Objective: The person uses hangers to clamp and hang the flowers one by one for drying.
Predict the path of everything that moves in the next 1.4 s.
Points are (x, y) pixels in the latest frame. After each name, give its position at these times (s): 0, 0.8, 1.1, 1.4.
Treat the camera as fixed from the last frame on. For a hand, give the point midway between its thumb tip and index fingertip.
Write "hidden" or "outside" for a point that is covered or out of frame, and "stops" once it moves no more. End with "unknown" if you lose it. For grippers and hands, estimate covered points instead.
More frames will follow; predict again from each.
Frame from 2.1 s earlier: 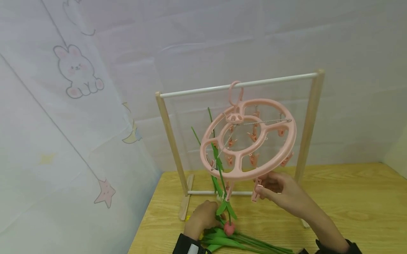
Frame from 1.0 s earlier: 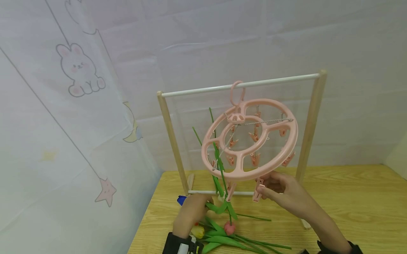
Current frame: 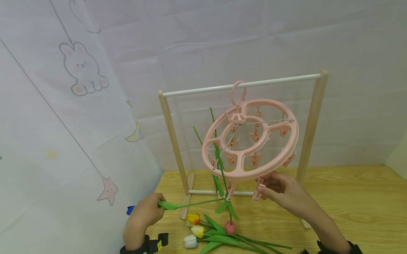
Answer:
dark blue tulip: (176, 206) (167, 208) (200, 206) (233, 204)
left hand: (167, 209) (161, 216) (193, 212) (222, 213)

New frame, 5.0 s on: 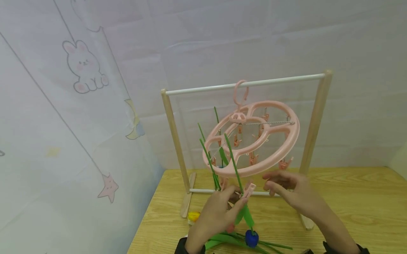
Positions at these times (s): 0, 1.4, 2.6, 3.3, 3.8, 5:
dark blue tulip: (242, 192) (235, 192) (226, 191) (221, 186) stops
left hand: (252, 199) (240, 195) (228, 193) (239, 236) (239, 236) (234, 225)
right hand: (271, 183) (285, 165) (272, 183) (269, 186) (268, 187) (268, 192)

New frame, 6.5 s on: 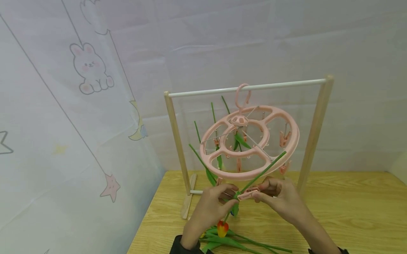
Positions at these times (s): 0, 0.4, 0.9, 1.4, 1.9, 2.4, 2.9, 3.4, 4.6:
orange-red tulip: (244, 190) (243, 189) (244, 189) (243, 189) (236, 186) (230, 184) (227, 182) (225, 180) (220, 180)
left hand: (244, 198) (247, 197) (248, 196) (249, 196) (244, 193) (238, 190) (233, 187) (232, 187) unknown
right hand: (259, 195) (260, 194) (260, 194) (258, 192) (286, 173) (287, 164) (290, 164) (281, 169) (267, 181)

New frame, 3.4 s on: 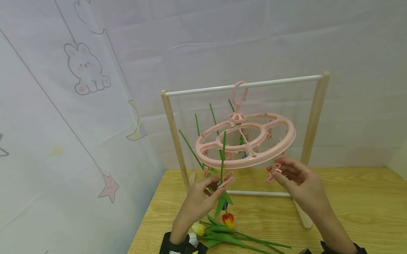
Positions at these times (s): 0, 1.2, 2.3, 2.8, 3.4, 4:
cream white tulip: (233, 231) hidden (234, 230) (232, 234) (246, 213) (246, 194)
right hand: (279, 168) (265, 181) (263, 184) (263, 185) (264, 186) (264, 189)

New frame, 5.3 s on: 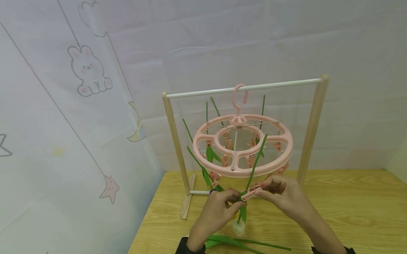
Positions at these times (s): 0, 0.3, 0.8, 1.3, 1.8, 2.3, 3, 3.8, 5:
cream white tulip: (246, 190) (247, 190) (246, 190) (237, 186) (229, 185) (223, 183) (224, 181) (219, 180) (219, 180)
left hand: (250, 203) (251, 203) (252, 195) (245, 192) (238, 190) (233, 189) (235, 189) (238, 201) (235, 246)
right hand: (262, 193) (261, 193) (260, 190) (281, 172) (286, 163) (284, 167) (281, 169) (279, 172) (270, 180)

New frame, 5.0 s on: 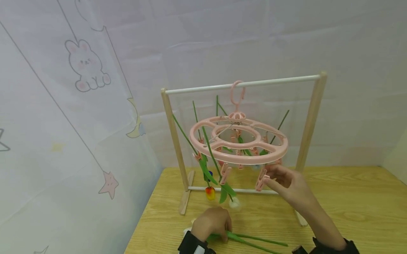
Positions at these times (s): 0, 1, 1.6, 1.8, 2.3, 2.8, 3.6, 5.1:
yellow tulip: (233, 235) (234, 232) (245, 208) (243, 195) (242, 188) (243, 186) (239, 183) (217, 176)
left hand: (233, 240) (232, 231) (241, 213) (241, 205) (242, 198) (246, 197) (247, 187) (226, 181)
right hand: (268, 176) (266, 179) (264, 183) (264, 184) (264, 186) (264, 186) (257, 185) (273, 168)

